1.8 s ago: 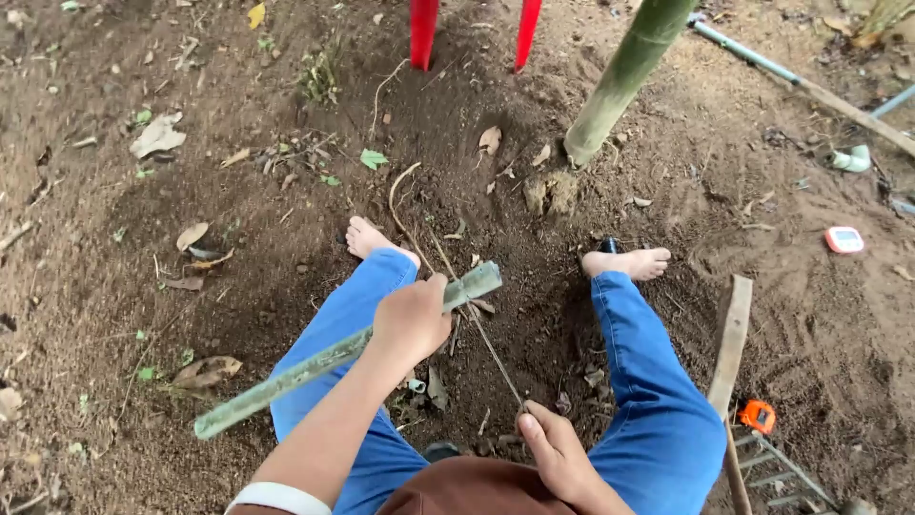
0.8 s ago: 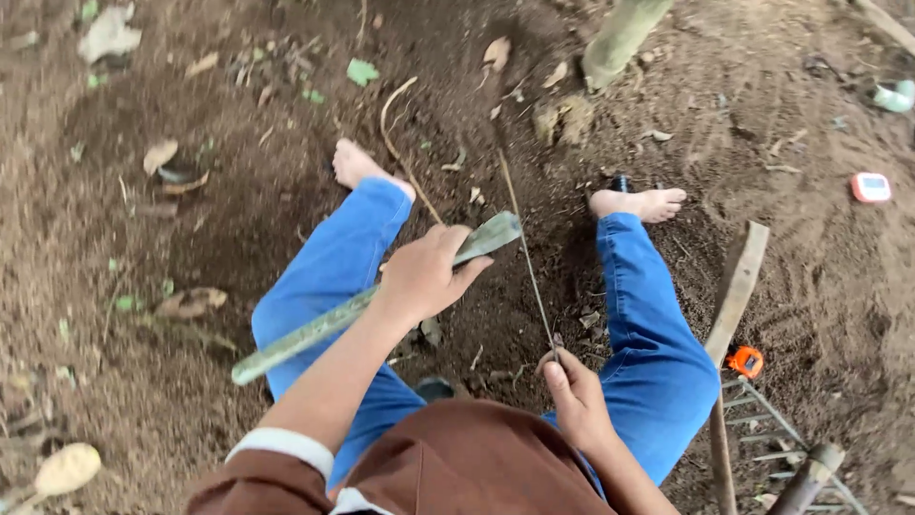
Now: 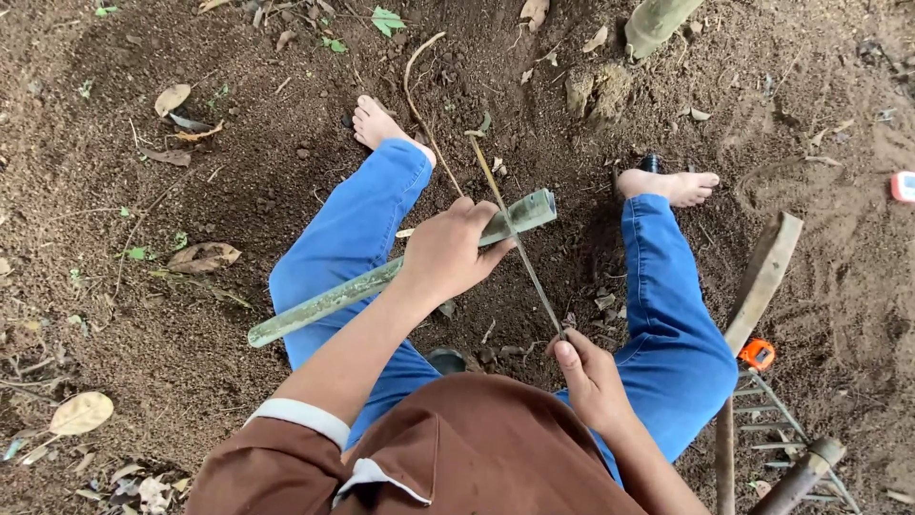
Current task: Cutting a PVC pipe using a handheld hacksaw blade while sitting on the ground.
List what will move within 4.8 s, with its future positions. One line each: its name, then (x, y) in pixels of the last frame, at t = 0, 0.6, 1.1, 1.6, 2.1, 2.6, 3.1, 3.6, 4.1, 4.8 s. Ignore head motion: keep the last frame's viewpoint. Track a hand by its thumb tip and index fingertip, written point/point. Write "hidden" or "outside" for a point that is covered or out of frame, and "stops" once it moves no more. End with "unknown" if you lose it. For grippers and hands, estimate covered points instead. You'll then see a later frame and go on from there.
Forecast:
pale green PVC pipe: (390, 273) (371, 274) (366, 273) (355, 260) (334, 244) (358, 279) (383, 273) (352, 251) (343, 254) (336, 254)
hacksaw blade with black grip: (516, 243) (506, 247) (501, 240) (498, 245) (493, 243) (498, 264) (518, 264) (496, 234) (489, 237) (485, 237)
left hand: (507, 238)/(487, 225) (471, 224)/(465, 222) (468, 225)/(465, 219) (451, 235)/(453, 229) (438, 203)/(438, 196) (451, 267)/(458, 263) (478, 273)/(480, 261) (462, 223)/(461, 219) (449, 224)/(446, 222) (452, 221)/(445, 221)
right hand: (559, 344)/(550, 360) (549, 344)/(544, 358) (533, 334)/(525, 357) (531, 328)/(517, 348) (531, 335)/(529, 329) (520, 341)/(508, 344) (532, 332)/(521, 354) (529, 337)/(516, 356) stops

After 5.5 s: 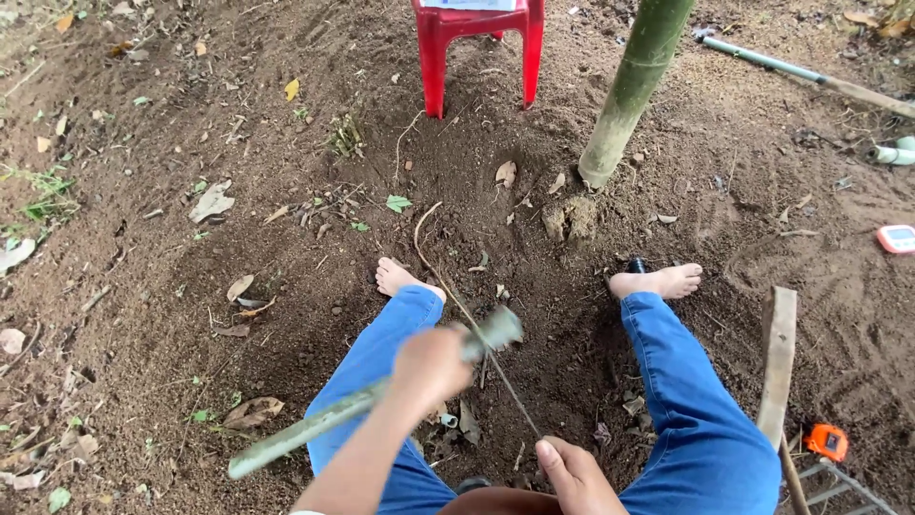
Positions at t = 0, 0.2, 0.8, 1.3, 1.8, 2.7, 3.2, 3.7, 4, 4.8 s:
pale green PVC pipe: (372, 396) (353, 389) (409, 401) (429, 413) (407, 389) (391, 402) (373, 394) (386, 399) (384, 392) (377, 392)
hacksaw blade with black grip: (492, 358) (486, 362) (520, 354) (534, 361) (518, 351) (514, 368) (505, 377) (508, 372) (510, 365) (535, 356)
left hand: (446, 366)/(458, 355) (443, 334)/(434, 341) (498, 391)/(491, 387) (500, 399)/(505, 397) (490, 374)/(493, 370) (488, 348)/(482, 349) (453, 359)/(470, 335) (468, 367)/(470, 352) (464, 354)/(466, 345) (455, 351)/(450, 348)
right hand: (542, 445)/(547, 476) (546, 450)/(547, 481) (556, 430)/(559, 461) (560, 421)/(560, 455) (564, 446)/(561, 472) (565, 474)/(570, 501) (563, 473)/(563, 499) (572, 475)/(580, 510) (577, 473)/(577, 500) (594, 482)/(595, 514)

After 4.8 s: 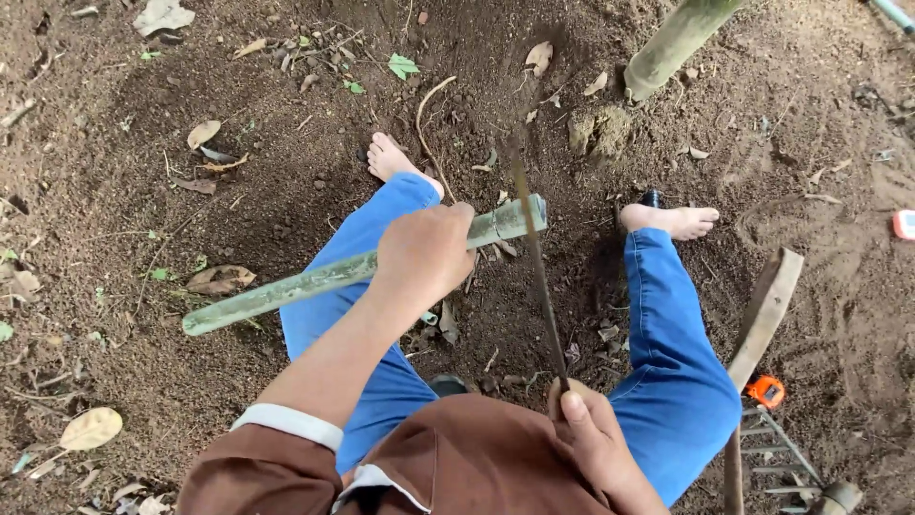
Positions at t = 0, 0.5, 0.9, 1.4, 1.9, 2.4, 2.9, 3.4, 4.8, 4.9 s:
pale green PVC pipe: (362, 266) (368, 273) (361, 274) (341, 279) (395, 308) (390, 290) (316, 278) (364, 293) (377, 305) (379, 303)
hacksaw blade with black grip: (538, 265) (520, 280) (506, 272) (498, 273) (528, 283) (515, 258) (570, 282) (555, 276) (508, 274) (512, 272)
left hand: (456, 241)/(451, 236) (463, 244)/(460, 240) (480, 240)/(453, 243) (452, 236)/(436, 241) (489, 305)/(481, 305) (483, 292)/(475, 287) (421, 217)/(410, 205) (486, 255)/(455, 213) (474, 281)/(471, 257) (478, 279)/(473, 257)
right hand: (565, 395)/(556, 420) (555, 393)/(555, 424) (549, 379)/(548, 410) (557, 383)/(556, 408) (551, 359)/(542, 386) (544, 358)/(540, 386) (576, 389)/(566, 414) (571, 394)/(564, 412) (542, 362)/(535, 359) (542, 362)/(542, 354)

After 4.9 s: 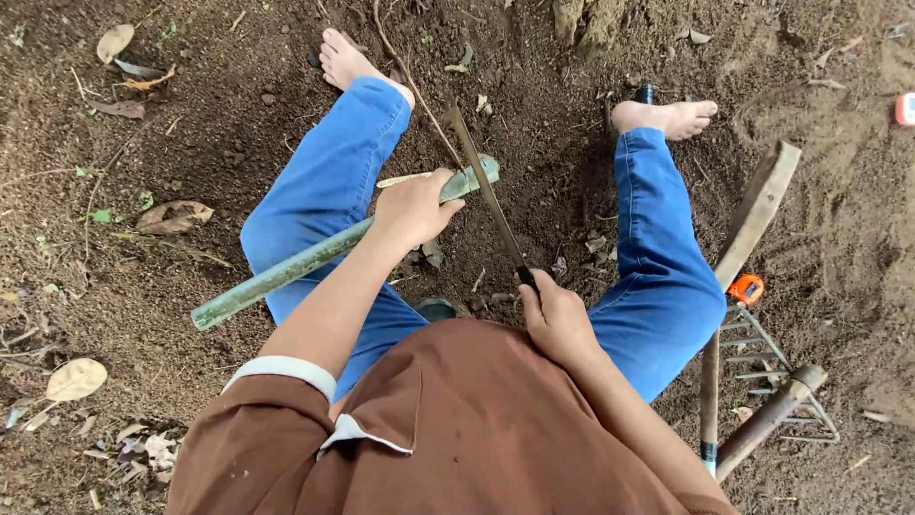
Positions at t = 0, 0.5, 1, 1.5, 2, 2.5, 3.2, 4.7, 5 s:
pale green PVC pipe: (346, 240) (348, 259) (346, 260) (333, 255) (363, 262) (349, 262) (345, 253) (337, 253) (349, 249)
hacksaw blade with black grip: (489, 196) (483, 192) (483, 192) (482, 191) (503, 178) (515, 169) (498, 185) (491, 198) (483, 189)
left hand: (453, 206)/(446, 181) (445, 199)/(439, 187) (435, 213)/(445, 206) (419, 202)/(431, 196) (465, 225)/(474, 225) (438, 205)/(451, 197) (438, 198)/(448, 186) (450, 214)/(454, 206) (458, 223)/(455, 214)
right hand: (524, 289)/(524, 280) (530, 288)/(531, 282) (527, 289)/(530, 281) (529, 296)/(533, 292) (535, 296)/(541, 291) (547, 294)/(539, 289) (538, 298)/(538, 295) (516, 286)/(527, 280) (512, 295)/(525, 284)

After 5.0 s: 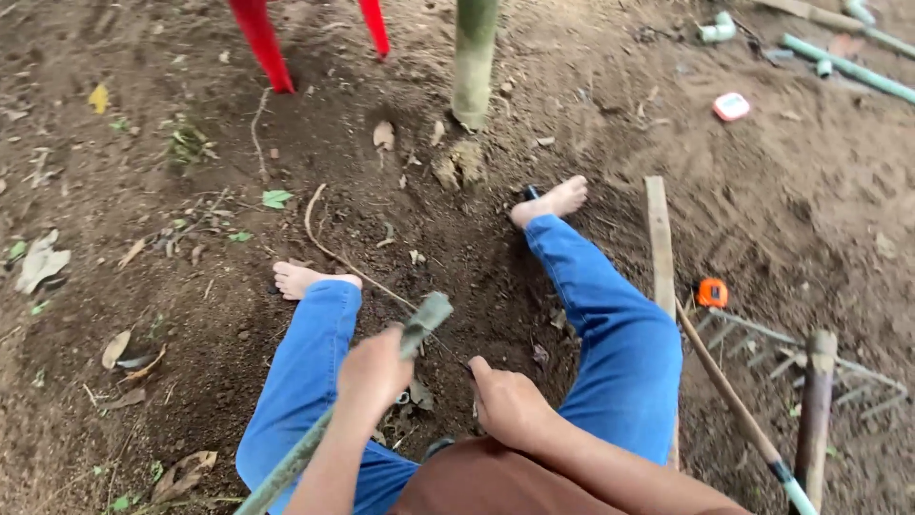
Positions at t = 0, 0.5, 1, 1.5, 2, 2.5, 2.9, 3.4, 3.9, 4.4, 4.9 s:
pale green PVC pipe: (320, 426) (295, 427) (324, 432) (294, 434) (326, 424) (293, 427) (304, 439) (328, 435) (332, 431) (341, 427) (341, 429)
hacksaw blade with black grip: (410, 319) (414, 327) (422, 319) (411, 326) (422, 312) (415, 326) (417, 322) (424, 307) (428, 252) (412, 277) (413, 301)
left hand: (403, 355)/(398, 350) (378, 338)/(369, 321) (410, 359)/(405, 350) (376, 341)/(369, 329) (409, 363)/(407, 342) (362, 353)/(360, 331) (368, 355)/(367, 335) (396, 368)/(408, 353) (390, 363)/(401, 348) (402, 361)/(401, 351) (411, 357)/(397, 352)
right hand: (478, 391)/(483, 377) (478, 395)/(483, 380) (480, 388)/(487, 378) (477, 388)/(483, 377) (479, 377)/(480, 372) (486, 385)/(483, 381) (489, 386)/(487, 379) (487, 376)/(486, 370) (490, 359)/(483, 355) (483, 374)/(479, 369) (480, 380)/(480, 373)

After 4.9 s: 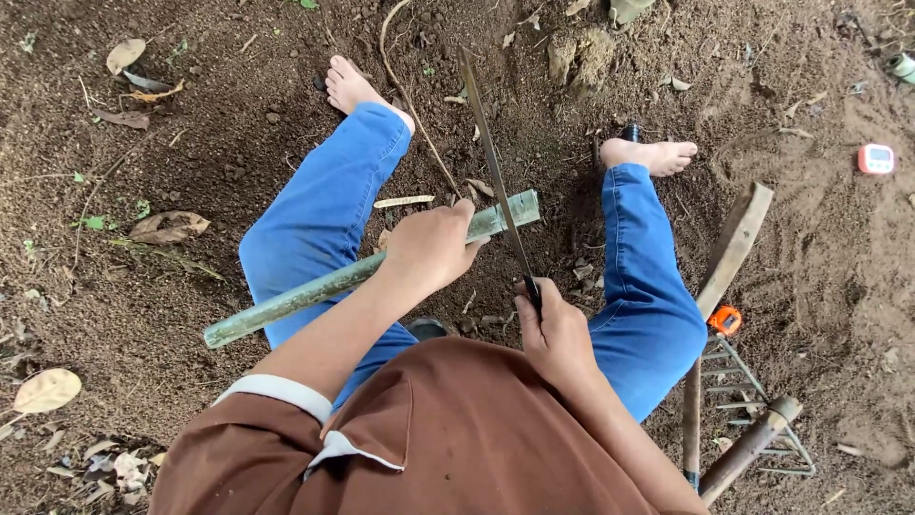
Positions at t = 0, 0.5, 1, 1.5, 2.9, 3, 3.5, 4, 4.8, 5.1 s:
pale green PVC pipe: (369, 267) (362, 275) (353, 269) (322, 264) (340, 269) (304, 265) (430, 203) (339, 278) (320, 264) (322, 267)
hacksaw blade with black grip: (499, 186) (489, 199) (486, 221) (475, 228) (460, 226) (457, 230) (455, 230) (468, 214) stops
left hand: (471, 240)/(457, 227) (474, 244)/(454, 225) (455, 262)/(453, 242) (442, 234)/(428, 231) (451, 252)/(443, 234) (434, 212)/(424, 196) (436, 228)/(423, 210) (440, 258)/(441, 247) (432, 210)/(420, 201) (431, 210)/(421, 200)
right hand: (522, 298)/(522, 292) (521, 297)/(520, 293) (512, 305)/(514, 302) (505, 309)/(504, 315) (496, 306)/(500, 296) (495, 308)/(499, 298) (494, 306)/(496, 299) (491, 307)/(501, 288) (503, 313)/(508, 298) (505, 312)/(511, 297)

